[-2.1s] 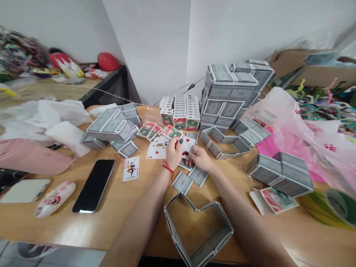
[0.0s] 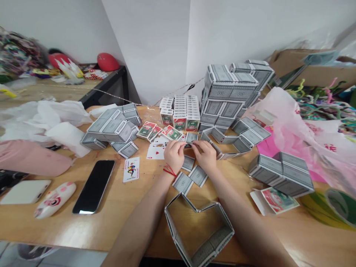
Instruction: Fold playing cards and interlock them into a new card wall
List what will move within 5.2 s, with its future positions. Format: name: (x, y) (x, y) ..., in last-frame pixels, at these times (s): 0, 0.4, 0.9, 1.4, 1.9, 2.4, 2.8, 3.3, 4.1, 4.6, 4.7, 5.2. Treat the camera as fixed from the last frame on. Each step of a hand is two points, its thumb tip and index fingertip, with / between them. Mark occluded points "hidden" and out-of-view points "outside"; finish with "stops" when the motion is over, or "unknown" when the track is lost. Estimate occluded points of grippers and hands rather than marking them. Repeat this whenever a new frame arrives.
left hand: (184, 145)/(187, 145) (184, 145)/(186, 146) (185, 145)/(185, 147) (182, 145)/(183, 146) (184, 147)/(185, 146) (188, 148)/(189, 146) (186, 151)/(191, 145) (186, 155)/(192, 145) (182, 145)/(182, 144) (183, 146)/(183, 137) (184, 147)/(184, 137) (182, 145)/(182, 140)

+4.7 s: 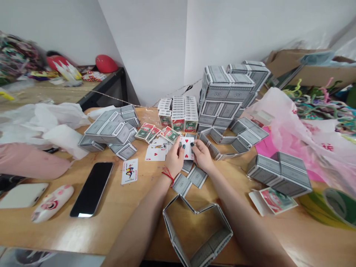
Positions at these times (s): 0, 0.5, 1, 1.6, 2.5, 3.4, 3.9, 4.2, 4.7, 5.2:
left hand: (183, 148)/(182, 138) (180, 146)/(180, 141) (179, 145)/(179, 141) (178, 146)/(179, 142) (179, 145)/(179, 141) (179, 146)/(179, 142) (181, 146)/(183, 142) (183, 147)/(184, 136) (192, 157)/(186, 136) (193, 158)/(187, 137)

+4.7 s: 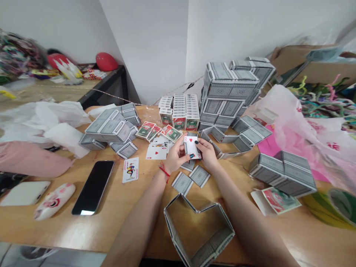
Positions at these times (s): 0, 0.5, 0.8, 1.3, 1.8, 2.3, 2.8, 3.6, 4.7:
left hand: (194, 156)/(187, 134) (195, 157)/(189, 136) (194, 158)/(189, 137) (194, 157)/(188, 137) (195, 156)/(187, 137) (197, 160)/(187, 140) (196, 160)/(187, 140) (195, 159)/(187, 142) (187, 149)/(186, 138)

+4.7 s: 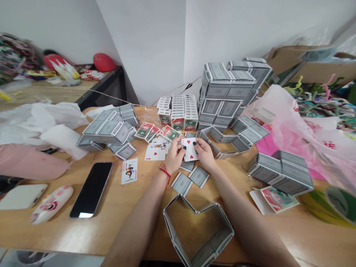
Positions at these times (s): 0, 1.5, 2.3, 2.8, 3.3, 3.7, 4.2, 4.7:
left hand: (186, 150)/(184, 139) (181, 148)/(185, 145) (181, 147)/(184, 145) (183, 147)/(187, 146) (179, 146)/(183, 147) (184, 143)/(186, 145) (180, 143)/(181, 142) (182, 143)/(183, 139)
right hand: (193, 145)/(191, 142) (196, 148)/(191, 144) (195, 147)/(191, 147) (196, 147)/(194, 146) (191, 149)/(191, 148) (195, 147)/(191, 147) (188, 148)/(187, 148) (188, 147)/(190, 146)

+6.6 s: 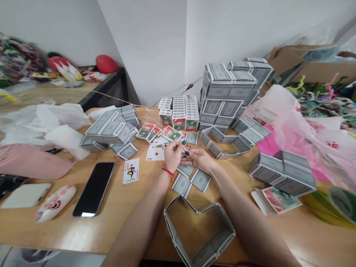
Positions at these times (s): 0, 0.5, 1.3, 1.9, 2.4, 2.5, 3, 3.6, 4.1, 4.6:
right hand: (187, 153)/(184, 155) (184, 151)/(183, 153) (190, 148)/(185, 151) (188, 150)/(187, 159) (188, 154)/(183, 156) (188, 154)/(182, 155) (195, 148)/(189, 144) (197, 149)/(189, 146) (197, 146)/(192, 144) (193, 150)/(187, 146)

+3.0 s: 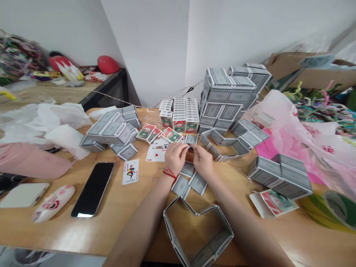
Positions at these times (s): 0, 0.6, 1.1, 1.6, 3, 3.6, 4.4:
left hand: (186, 149)/(188, 147) (182, 151)/(187, 146) (182, 151)/(187, 146) (185, 149)/(186, 147) (182, 145)/(180, 144) (181, 144)/(178, 144) (181, 144)/(183, 142)
right hand: (194, 150)/(189, 146) (197, 151)/(189, 148) (197, 148)/(192, 146) (192, 152)/(187, 148) (195, 145)/(196, 145) (192, 147)/(193, 146) (189, 147)/(189, 146)

